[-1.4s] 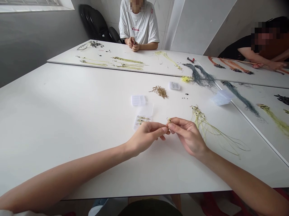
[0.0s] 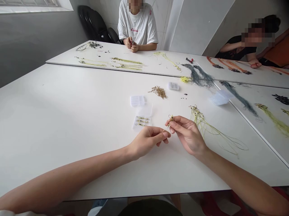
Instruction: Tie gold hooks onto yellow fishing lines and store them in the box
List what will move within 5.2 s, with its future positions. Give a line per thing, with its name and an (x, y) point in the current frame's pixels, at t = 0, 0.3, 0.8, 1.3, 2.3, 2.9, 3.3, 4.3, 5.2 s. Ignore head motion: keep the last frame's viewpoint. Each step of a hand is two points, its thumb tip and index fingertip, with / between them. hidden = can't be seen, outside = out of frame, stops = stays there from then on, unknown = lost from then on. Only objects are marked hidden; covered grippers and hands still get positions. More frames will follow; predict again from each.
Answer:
gold hook with coiled yellow line: (171, 119) (172, 118) (173, 118) (171, 119) (164, 126) (164, 126) (165, 127) (166, 125) (165, 128)
left hand: (169, 134)/(171, 141) (167, 130)/(166, 140) (167, 130)/(163, 140) (165, 129)/(163, 139) (164, 125)/(168, 129) (165, 128)/(165, 129) (166, 128)/(165, 129) (166, 128)/(166, 125) (165, 129)/(167, 123)
right hand: (172, 123)/(170, 124) (173, 122)/(172, 122) (173, 122)/(173, 122) (173, 124)/(172, 124) (166, 130)/(165, 132) (166, 130)/(164, 131) (164, 130)/(162, 132) (168, 128)/(167, 131) (167, 131)/(165, 135)

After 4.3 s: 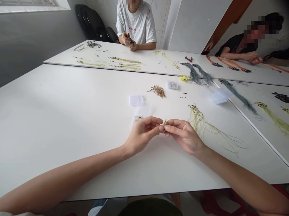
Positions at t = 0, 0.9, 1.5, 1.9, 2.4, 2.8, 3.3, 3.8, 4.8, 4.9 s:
gold hook with coiled yellow line: (165, 124) (164, 127) (165, 143) (164, 141) (166, 134) (163, 129) (161, 130) (159, 128) (161, 130) (161, 133)
left hand: (164, 128)/(165, 125) (164, 128)/(166, 122) (163, 138)/(169, 140) (162, 134)/(165, 137) (160, 129)/(164, 131) (159, 126)/(161, 127) (158, 126)/(161, 128) (156, 126)/(159, 128) (156, 129)/(159, 132) (157, 130)/(160, 133)
right hand: (167, 127)/(166, 130) (166, 130)/(164, 134) (165, 143)/(162, 144) (164, 140)/(162, 142) (166, 128)/(165, 141) (165, 128)/(162, 137) (164, 131)/(162, 135) (163, 127)/(161, 134) (162, 134)/(157, 135) (162, 135)/(160, 138)

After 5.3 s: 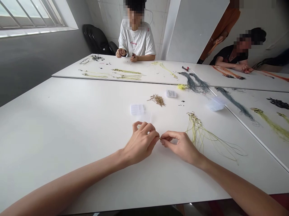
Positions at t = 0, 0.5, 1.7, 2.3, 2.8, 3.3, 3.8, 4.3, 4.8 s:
gold hook with coiled yellow line: (160, 139) (158, 136) (140, 138) stops
left hand: (156, 137)/(159, 139) (155, 136)/(157, 139) (141, 137)/(138, 143) (141, 137)/(137, 145) (141, 138)/(141, 143) (139, 138)/(136, 144) (140, 137)/(136, 142) (139, 143)/(143, 143) (137, 143)/(140, 144)
right hand: (162, 141)/(161, 144) (163, 139)/(160, 141) (144, 139)/(141, 140) (149, 143)/(143, 141) (146, 139)/(143, 141) (144, 139)/(142, 140) (145, 139)/(143, 141) (144, 139)/(141, 141) (147, 141)/(143, 142)

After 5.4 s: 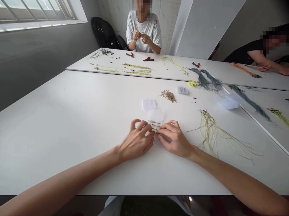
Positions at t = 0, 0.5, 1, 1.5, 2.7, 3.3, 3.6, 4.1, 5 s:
clear plastic box of tied hooks: (155, 124) (155, 124) (155, 124) (152, 128) (147, 128) (153, 127) (159, 110) (182, 86) (186, 88)
left hand: (153, 137)/(156, 134) (151, 137)/(156, 132) (152, 138)/(156, 135) (149, 135)/(151, 134) (148, 132)/(149, 118) (152, 138)/(155, 119) (157, 115)/(157, 101) (181, 91)/(183, 81) (156, 108)/(160, 92)
right hand: (161, 136)/(156, 135) (161, 136)/(156, 137) (161, 137)/(156, 137) (164, 130)/(160, 127) (160, 133)/(154, 127) (160, 138)/(153, 135) (148, 174)/(142, 167) (143, 165)/(138, 160) (149, 188)/(138, 162)

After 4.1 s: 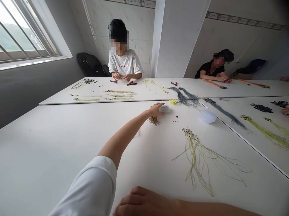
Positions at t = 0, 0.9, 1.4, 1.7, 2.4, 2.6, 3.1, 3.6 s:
empty clear plastic compartment box: (134, 134) (134, 134) (137, 147) (142, 163) (147, 164) (145, 165) stops
left hand: (165, 114)/(165, 104) (139, 140)/(142, 121) (132, 153)/(139, 139) (135, 185)/(141, 180) (137, 193)/(144, 179) (136, 189)/(144, 176) (137, 187)/(145, 175) (132, 191)/(146, 177)
right hand: outside outside (149, 172)/(147, 157) (144, 184)/(140, 160) (140, 187)/(143, 164) (137, 193)/(144, 166) (136, 195)/(142, 165) (135, 195)/(139, 160)

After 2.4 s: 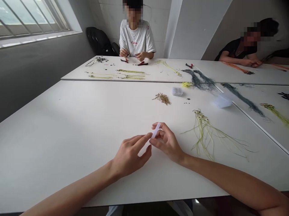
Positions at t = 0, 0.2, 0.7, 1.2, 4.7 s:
empty clear plastic compartment box: (155, 132) (154, 133) (154, 134) (153, 135) (145, 132)
right hand: (151, 141)/(154, 128) (149, 145)/(154, 130) (148, 146)/(152, 129) (147, 147)/(150, 125) unknown

